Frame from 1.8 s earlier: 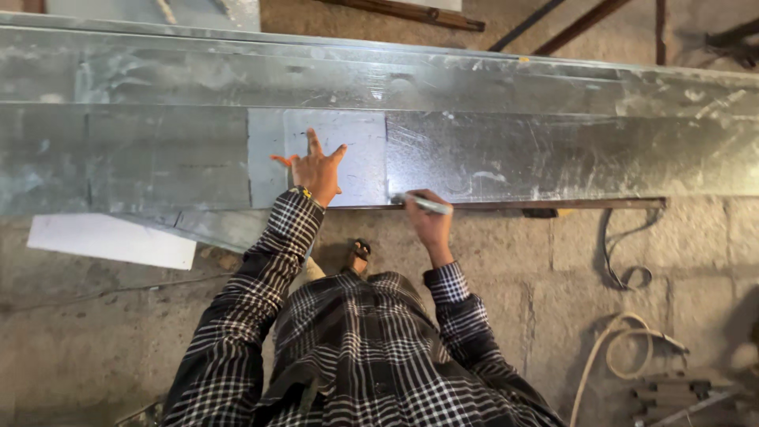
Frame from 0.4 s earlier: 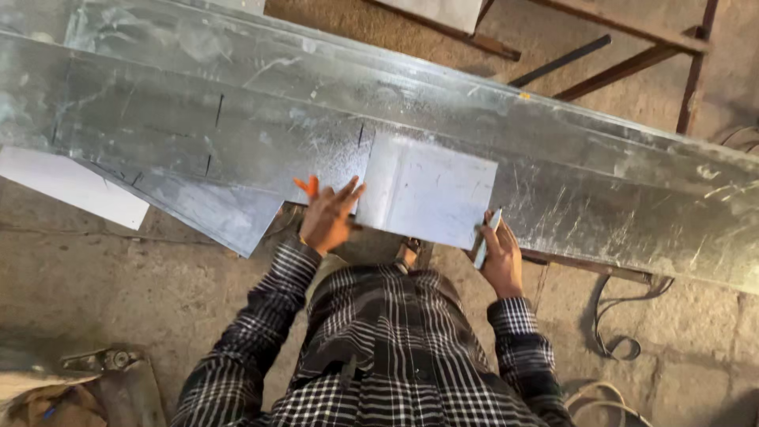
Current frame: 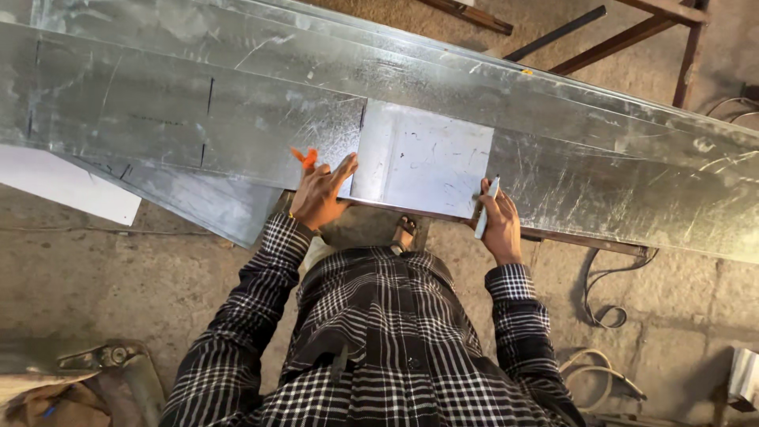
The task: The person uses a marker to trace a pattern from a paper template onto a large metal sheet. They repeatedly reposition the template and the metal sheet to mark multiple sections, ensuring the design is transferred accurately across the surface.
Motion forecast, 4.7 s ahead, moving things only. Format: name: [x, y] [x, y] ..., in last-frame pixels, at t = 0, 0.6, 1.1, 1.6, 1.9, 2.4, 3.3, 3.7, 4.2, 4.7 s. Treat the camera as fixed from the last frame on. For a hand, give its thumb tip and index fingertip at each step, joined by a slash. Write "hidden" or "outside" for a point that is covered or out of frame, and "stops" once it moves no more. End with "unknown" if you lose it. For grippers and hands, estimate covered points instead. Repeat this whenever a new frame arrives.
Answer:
pale rectangular template: [422, 159] [422, 156] [422, 152] [419, 154] [420, 152] [416, 142] stops
grey marker pen: [487, 206] [491, 208] [491, 206] [491, 207] [492, 206] [523, 175] [502, 136] [495, 189] [490, 197] [490, 198]
left hand: [356, 204]/[355, 154] [355, 200]/[346, 147] [356, 196]/[344, 147] [353, 197]/[347, 148] [351, 196]/[345, 148] [383, 186]/[381, 138] [417, 183]/[425, 143] [411, 178]/[426, 141] [414, 175]/[427, 140] [408, 169]/[425, 138]
right hand: [467, 219]/[482, 199] [471, 222]/[482, 193] [472, 216]/[482, 195] [471, 217]/[481, 196] [471, 217]/[482, 188] [528, 173]/[528, 159] [489, 129]/[494, 125] [485, 183]/[488, 175] [482, 191]/[485, 184] [480, 191]/[484, 183]

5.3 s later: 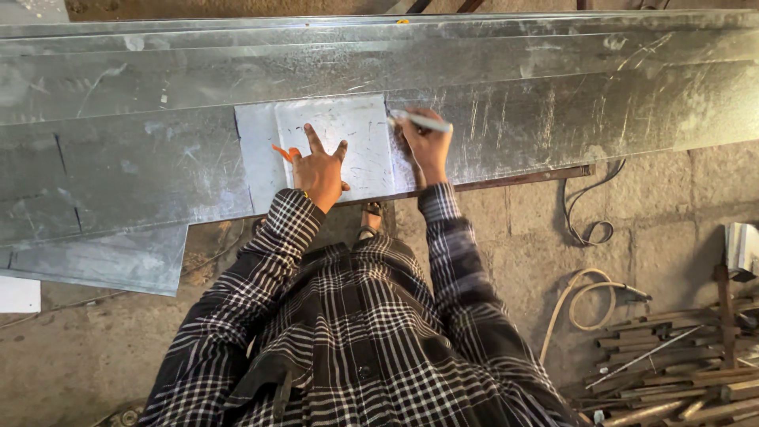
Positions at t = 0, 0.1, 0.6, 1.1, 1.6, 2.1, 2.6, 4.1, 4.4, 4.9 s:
grey marker pen: [422, 120] [423, 110] [420, 118] [415, 116] [425, 173] [420, 194] [409, 189] [390, 192] [400, 187] [402, 190]
long galvanized metal sheet: [270, 154] [270, 154] [270, 154] [270, 154] [270, 154] [270, 154] [228, 158] [78, 173] stops
left hand: [346, 187]/[341, 139] [346, 186]/[342, 139] [345, 184]/[341, 139] [345, 182]/[342, 137] [335, 176]/[343, 137] [344, 182]/[343, 139] [230, 200]/[209, 223] [283, 165]/[274, 146] [286, 209]/[269, 167] [258, 216]/[254, 170]
right hand: [405, 117]/[407, 111] [404, 104]/[406, 104] [401, 114]/[406, 114] [399, 110]/[403, 107] [411, 168]/[414, 165] [406, 186]/[408, 178] [408, 189]/[400, 179] [379, 213]/[382, 184] [399, 196]/[392, 182] [394, 192]/[395, 180]

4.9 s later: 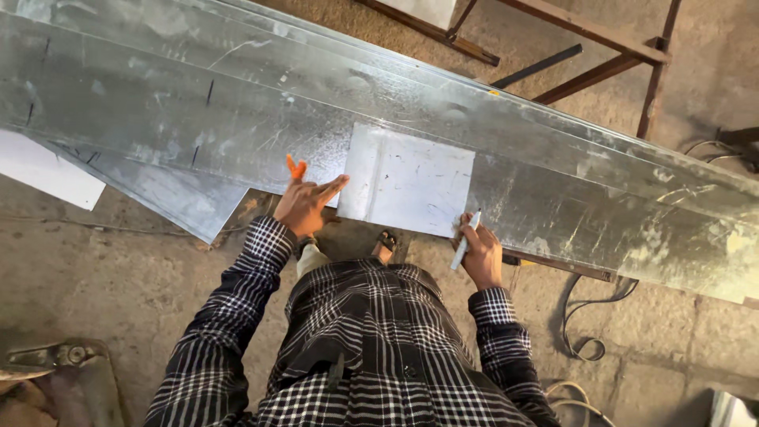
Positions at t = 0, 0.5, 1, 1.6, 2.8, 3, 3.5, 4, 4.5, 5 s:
pale rectangular template: [407, 180] [405, 173] [409, 175] [391, 175] [391, 175] [391, 175] [391, 175] [391, 175] [391, 175] hidden
grey marker pen: [465, 240] [471, 236] [473, 240] [488, 176] [487, 189] [489, 200] [365, 167] [287, 114] [178, 45] [87, 22]
left hand: [329, 216]/[345, 175] [327, 211]/[343, 165] [333, 208]/[345, 164] [393, 210]/[419, 189] [401, 216]/[420, 195] [394, 166]/[403, 150] [298, 109]/[309, 85] [230, 73]/[243, 55] outside outside
right hand: [456, 239]/[463, 229] [457, 236]/[467, 219] [462, 238]/[469, 219] [474, 167]/[478, 164] [478, 182]/[484, 178] [477, 192]/[483, 186] [365, 164]/[371, 163] [283, 106]/[290, 117] [167, 40]/[173, 30] [181, 15]/outside

